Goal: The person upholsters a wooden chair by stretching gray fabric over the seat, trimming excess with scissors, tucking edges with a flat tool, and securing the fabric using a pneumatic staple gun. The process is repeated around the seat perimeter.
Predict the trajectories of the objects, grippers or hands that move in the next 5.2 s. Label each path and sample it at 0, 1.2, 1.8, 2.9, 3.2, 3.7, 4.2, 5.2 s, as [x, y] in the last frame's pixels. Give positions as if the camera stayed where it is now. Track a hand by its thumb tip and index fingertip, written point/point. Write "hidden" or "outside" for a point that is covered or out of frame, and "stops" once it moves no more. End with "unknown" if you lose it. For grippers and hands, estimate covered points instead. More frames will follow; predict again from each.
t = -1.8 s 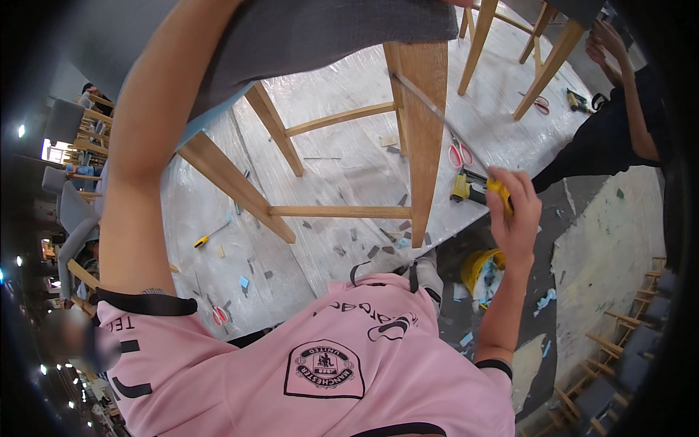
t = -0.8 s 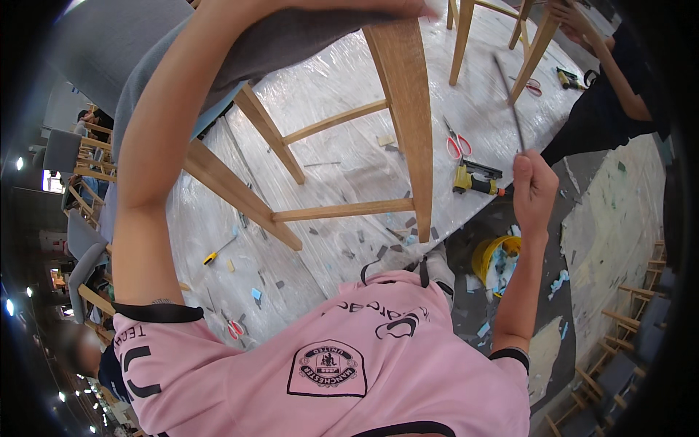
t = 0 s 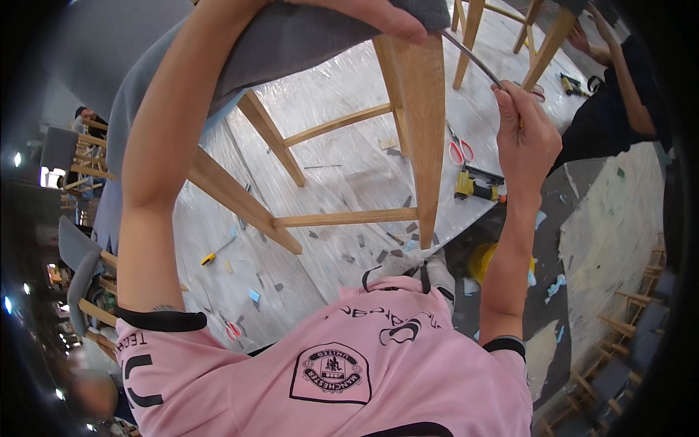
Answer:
yellow-handled flat tucking tool: [498, 85] [467, 88] [471, 118] [476, 150] [453, 135] [444, 113] [449, 136] [407, 104]
left hand: [419, 37]/outside [396, 5]/outside [417, 14]/outside [411, 22]/outside [423, 38]/[437, 13] [420, 33]/[429, 17] [368, 43]/[416, 19] [357, 35]/[386, 9]
right hand: [494, 90]/[501, 83] [462, 92]/[469, 93] [467, 123]/[472, 122] [476, 164]/[471, 159] [456, 145]/[452, 137] [448, 122]/[448, 119] [458, 139]/[443, 151] [414, 107]/[412, 118]

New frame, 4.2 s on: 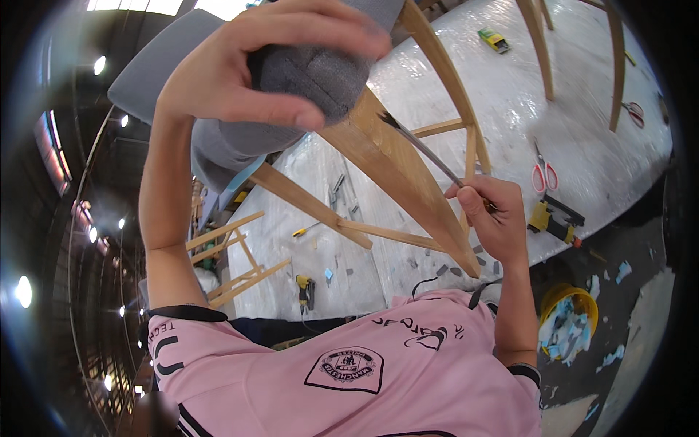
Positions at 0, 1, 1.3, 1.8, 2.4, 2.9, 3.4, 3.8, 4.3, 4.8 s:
yellow-handled flat tucking tool: [457, 181] [425, 139] [411, 127] [412, 130] [415, 137] [455, 195] [445, 165] [494, 201] hidden [595, 153]
left hand: [297, 127]/[343, 83] [305, 110]/[334, 70] [310, 111]/[336, 74] [331, 96]/[351, 69] [342, 107]/[362, 72] [353, 62]/[358, 62] [325, 110]/[356, 79] [361, 118]/[366, 89] [265, 13]/outside [259, 16]/outside
right hand: [458, 189]/[454, 195] [427, 145]/[435, 153] [413, 133]/[423, 146] [413, 136]/[426, 156] [414, 139]/[433, 163] [445, 205]/[446, 200] [428, 176]/[433, 178] [497, 206]/[494, 207] unknown

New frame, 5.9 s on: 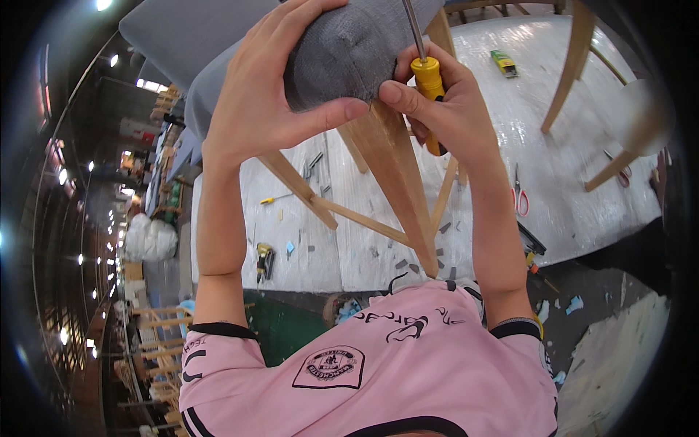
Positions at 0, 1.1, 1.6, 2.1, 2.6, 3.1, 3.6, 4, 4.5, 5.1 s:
yellow-handled flat tucking tool: [425, 68] [468, 218] stops
red-and-white-handled scissors: [519, 197] [519, 197] [519, 196] [465, 163] [439, 156] [437, 151] [436, 151] [435, 154] [435, 160] [501, 164]
left hand: [349, 107]/outside [346, 108]/[330, 8] [351, 109]/[344, 4] [352, 118]/[337, 11] stops
right hand: [377, 93]/[399, 83] [484, 201]/[492, 196] [514, 191]/[519, 186] [487, 194]/[433, 175] [463, 188]/[412, 178] [464, 184]/[412, 173] [461, 184]/[412, 172] [456, 188]/[411, 172] [463, 190]/[417, 179] [493, 162]/[494, 160]

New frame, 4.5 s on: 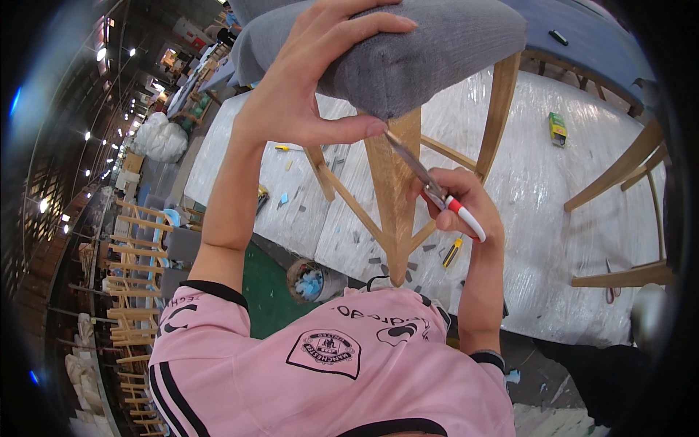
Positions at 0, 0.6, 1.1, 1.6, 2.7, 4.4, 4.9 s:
wooden chair with gray upholstery: [375, 79] [375, 79] [379, 84] [346, 82] [377, 98] [470, 68] [470, 68]
red-and-white-handled scissors: [436, 191] [507, 218] [502, 260] stops
left hand: [375, 122]/[402, 25] [388, 109]/[397, 22] [376, 24]/[390, 18] outside [211, 8]/[137, 28] unknown
right hand: [445, 230]/[414, 198] [500, 213]/[502, 211] [520, 225]/[529, 214] [376, 225]/[435, 202] [610, 73]/[603, 58] [356, 44]/[363, 33] unknown

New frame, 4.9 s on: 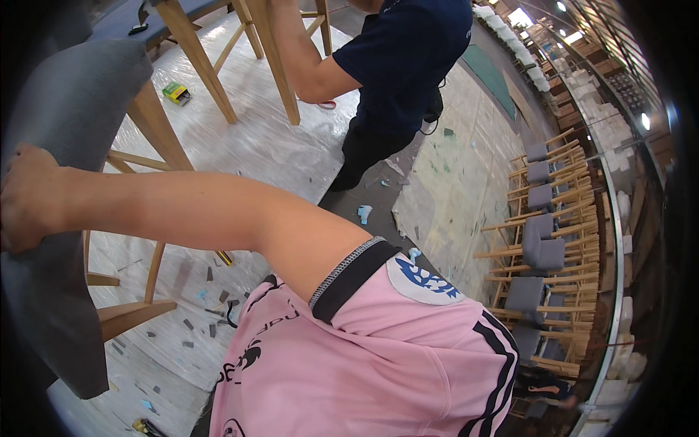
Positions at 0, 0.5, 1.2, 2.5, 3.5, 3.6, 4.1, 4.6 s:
wooden chair with gray upholstery: [71, 137] [59, 250] [52, 271] stops
red-and-white-handled scissors: [241, 202] [241, 202] [241, 202] [241, 202] [241, 202] [241, 202] [250, 196] [146, 387]

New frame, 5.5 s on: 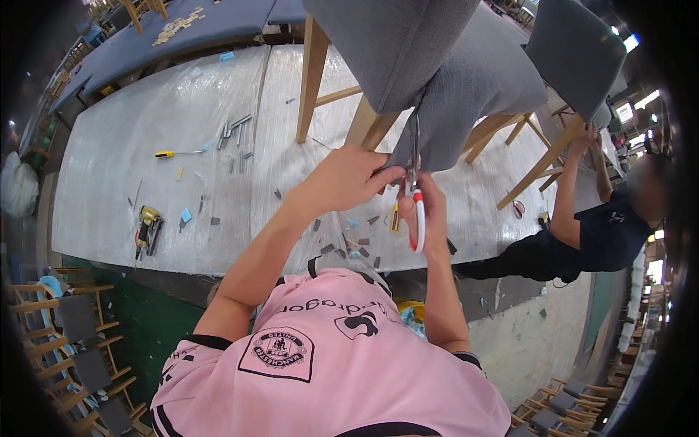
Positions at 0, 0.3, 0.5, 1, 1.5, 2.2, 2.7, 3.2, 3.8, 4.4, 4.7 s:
red-and-white-handled scissors: [415, 180] [429, 197] [439, 217] [405, 232] [429, 161] [440, 140] [440, 141] [390, 240] [379, 215] stops
small gray fabric scrap: [396, 162] [403, 211] hidden hidden hidden hidden hidden hidden hidden hidden hidden
left hand: [401, 171]/[380, 182] [387, 220]/[381, 217] [356, 221]/[359, 217] [449, 83]/[479, 79] [440, 105]/[455, 91] [455, 90]/[460, 80] [462, 92]/[467, 86] [442, 162]/[414, 158] [415, 147]/[401, 150] [478, 158]/[480, 157] [463, 163]/[464, 152]
right hand: [396, 195]/[399, 178] [413, 201]/[421, 191] [416, 217]/[423, 206] [384, 235]/[389, 222] [400, 165]/[406, 158] [408, 140]/[436, 137] [416, 143]/[426, 137] [378, 241]/[385, 242] [382, 214]/[390, 207] [440, 93]/[449, 51] [437, 84]/[447, 44]

